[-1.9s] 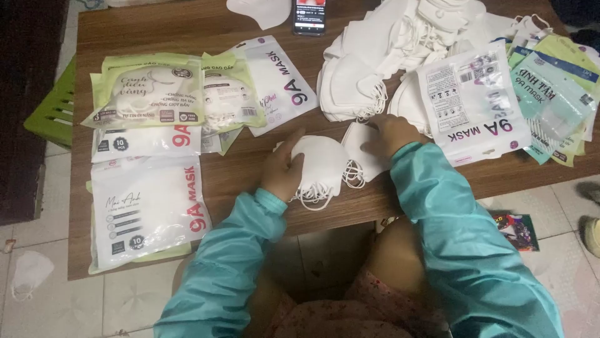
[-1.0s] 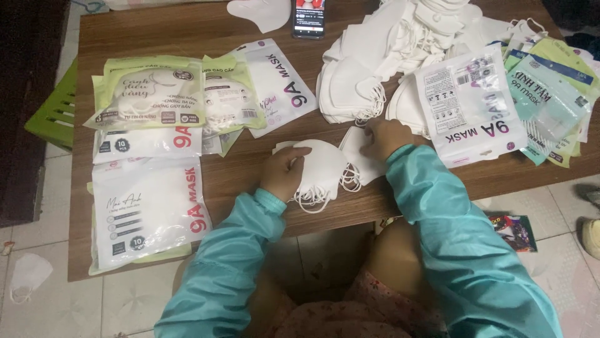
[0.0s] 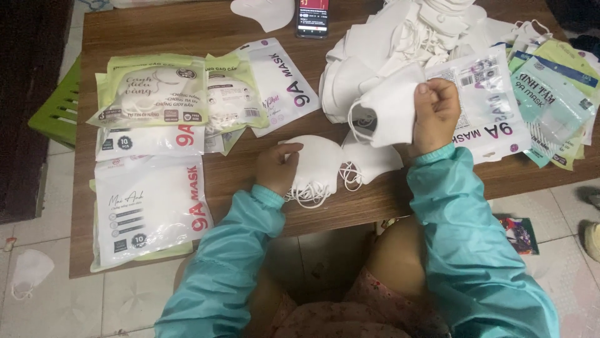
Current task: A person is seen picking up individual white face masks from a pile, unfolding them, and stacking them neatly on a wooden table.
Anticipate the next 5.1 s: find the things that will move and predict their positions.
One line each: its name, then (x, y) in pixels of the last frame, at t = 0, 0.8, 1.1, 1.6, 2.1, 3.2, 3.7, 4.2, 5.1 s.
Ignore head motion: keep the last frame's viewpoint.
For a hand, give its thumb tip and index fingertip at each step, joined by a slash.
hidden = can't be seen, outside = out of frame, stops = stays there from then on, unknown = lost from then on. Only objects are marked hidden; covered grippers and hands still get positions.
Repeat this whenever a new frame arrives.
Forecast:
white face mask: (391, 108) (325, 169) (322, 167) (322, 168) (317, 167) hidden hidden hidden hidden
white face mask: (372, 158) (372, 158) (372, 158) (372, 158) (367, 137) (326, 170) (324, 171) (320, 168) hidden
white face mask: hidden hidden hidden hidden hidden (362, 156) (362, 156) (367, 120) (328, 171)
left hand: (294, 153)/(300, 146) (309, 151)/(308, 153) (306, 152)/(307, 153) (305, 150)/(306, 153) (302, 150)/(302, 152) (312, 151)/(306, 153) (309, 149)/(305, 152) (303, 149)/(302, 153) (308, 154)/(305, 154)
right hand: (426, 86)/(430, 87) (334, 141)/(333, 136) (364, 147)/(370, 128) (368, 139)/(368, 129) (368, 116)/(375, 105) (355, 142)/(358, 132) (368, 147)/(372, 138) (389, 101)/(395, 93) (327, 146)/(328, 142)

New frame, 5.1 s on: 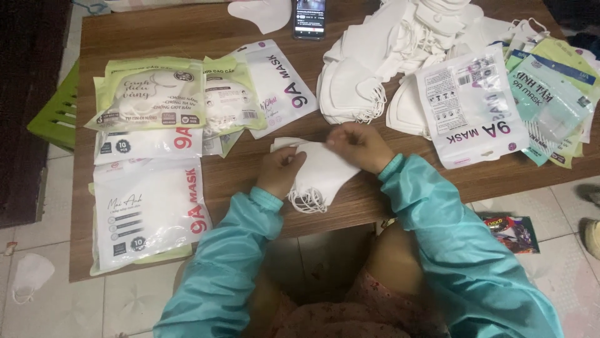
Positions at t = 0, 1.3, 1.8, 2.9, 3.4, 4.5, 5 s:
stack of white face masks: (317, 174) (301, 160) (308, 164) (312, 169) (301, 161) (307, 167) (307, 167)
white face mask: hidden (358, 147) (358, 147) (329, 170) (305, 156) hidden hidden
left hand: (306, 154)/(304, 154) (283, 147)/(283, 130) (292, 152)/(296, 137) (311, 148)/(307, 141) (282, 138)/(286, 132) (291, 144)/(294, 140) (291, 144)/(294, 141)
right hand: (325, 146)/(326, 142) (365, 149)/(362, 138) (363, 154)/(366, 132) (331, 148)/(326, 140) (354, 148)/(355, 123) (357, 153)/(355, 130) (359, 151)/(360, 135)

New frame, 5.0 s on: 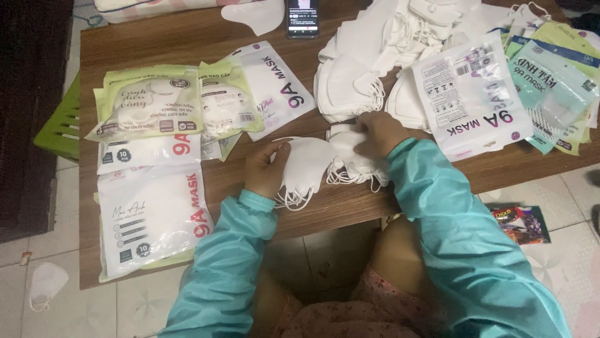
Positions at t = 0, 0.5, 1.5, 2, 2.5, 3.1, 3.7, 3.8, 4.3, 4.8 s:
white face mask: (352, 147) (360, 138) (315, 169) (307, 162) (309, 162) (306, 160) hidden hidden hidden hidden
white face mask: hidden hidden (350, 143) (350, 143) (350, 143) (347, 132) (312, 168) (310, 167) (301, 161) (302, 163)
right hand: (357, 149)/(358, 132) (360, 127)/(363, 115) (316, 153)/(312, 153) (340, 139)/(343, 124) (358, 148)/(360, 117) (361, 110)/(364, 103) (316, 153)/(314, 147) (316, 154)/(313, 147) (346, 143)/(350, 123) (354, 147)/(355, 124)

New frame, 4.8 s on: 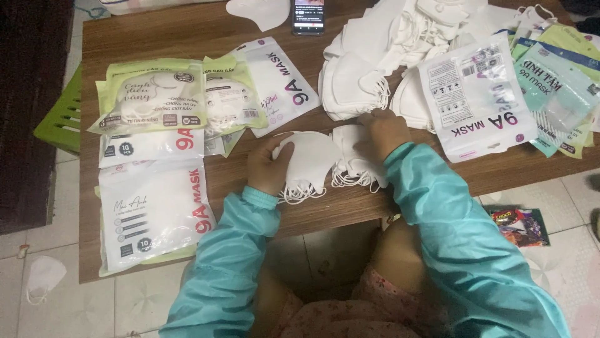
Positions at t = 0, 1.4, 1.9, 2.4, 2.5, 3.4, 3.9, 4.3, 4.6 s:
white face mask: (353, 148) (360, 140) (333, 163) (312, 162) (313, 161) (312, 157) (311, 157) (304, 156) hidden
white face mask: hidden hidden hidden (356, 147) (356, 147) (359, 121) (353, 125) (352, 128) (320, 159)
left hand: (291, 144)/(291, 134) (287, 149)/(292, 141) (306, 145)/(304, 142) (294, 144)/(295, 143) (294, 143)/(294, 143) (288, 141)/(287, 141) (284, 141)/(285, 141) (284, 139)/(285, 139) (297, 140)/(297, 141)
right hand: (357, 146)/(358, 122) (365, 127)/(367, 116) (331, 151)/(329, 143) (350, 136)/(354, 124) (358, 137)/(364, 118) (378, 100)/(381, 94) (370, 105)/(374, 100) (369, 103)/(373, 99) (329, 136)/(330, 129)

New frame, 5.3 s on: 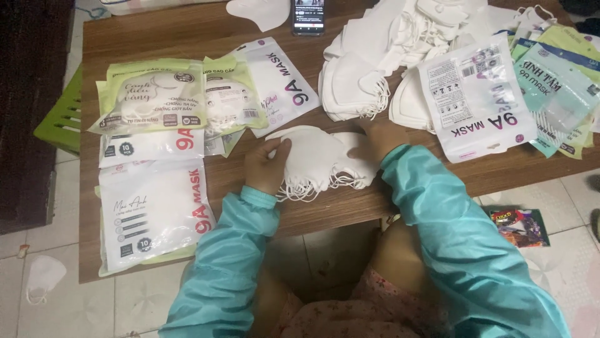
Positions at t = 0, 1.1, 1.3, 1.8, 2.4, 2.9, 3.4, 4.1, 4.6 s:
stack of white face masks: (308, 161) (307, 160) (307, 159) (306, 166) (308, 180) (339, 204) (320, 170) (321, 119) (329, 144)
white face mask: hidden (354, 153) (354, 153) (354, 153) (384, 156) (354, 212) (326, 169) (325, 117) hidden
white face mask: hidden hidden hidden hidden hidden (498, 36) (498, 36) outside outside
left hand: (288, 140)/(290, 139) (285, 139)/(286, 138) (286, 139)/(286, 139) (287, 146)/(285, 148) (284, 167)/(283, 168) (335, 189)/(332, 188) (296, 160)/(294, 161) (301, 116)/(306, 107) (327, 131)/(317, 131)
right hand: (350, 155)/(359, 125) (361, 139)/(359, 124) (358, 144)/(358, 128) (359, 143)/(359, 134) (406, 127)/(412, 124) (357, 185)/(356, 180) (380, 157)/(388, 131) (397, 83)/(401, 70) (340, 142)/(340, 136)

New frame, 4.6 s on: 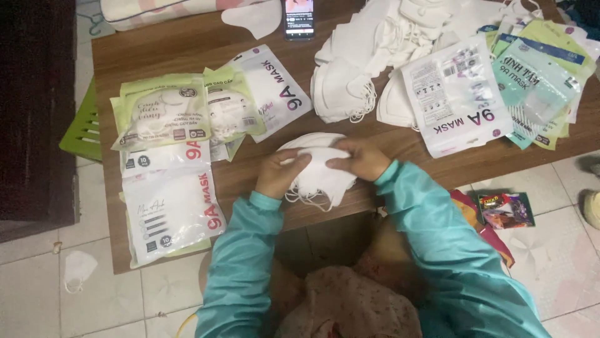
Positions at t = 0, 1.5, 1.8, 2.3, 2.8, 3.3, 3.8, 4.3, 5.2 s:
stack of white face masks: (315, 166) (303, 164) (300, 166) (311, 167) (313, 169) (315, 167) (311, 164) stops
white face mask: (325, 173) (297, 139) (289, 138) hidden hidden hidden hidden hidden hidden
white face mask: hidden (353, 138) (346, 146) (321, 170) (319, 169) (318, 167) (313, 161) stops
left hand: (312, 156)/(304, 153) (286, 154)/(285, 154) (288, 153)/(290, 152) (295, 153)/(298, 154) (297, 157)/(299, 158) (297, 154)/(298, 155) (290, 147)/(293, 145) (284, 149)/(291, 150) (283, 148)/(290, 150)
right hand: (325, 164)/(326, 156) (366, 120)/(366, 113) (355, 125)/(355, 119) (327, 149)/(326, 146) (335, 139)/(336, 136) (368, 138)/(374, 127) (372, 133)/(371, 130) (368, 135)/(367, 130) (357, 126)/(357, 121)

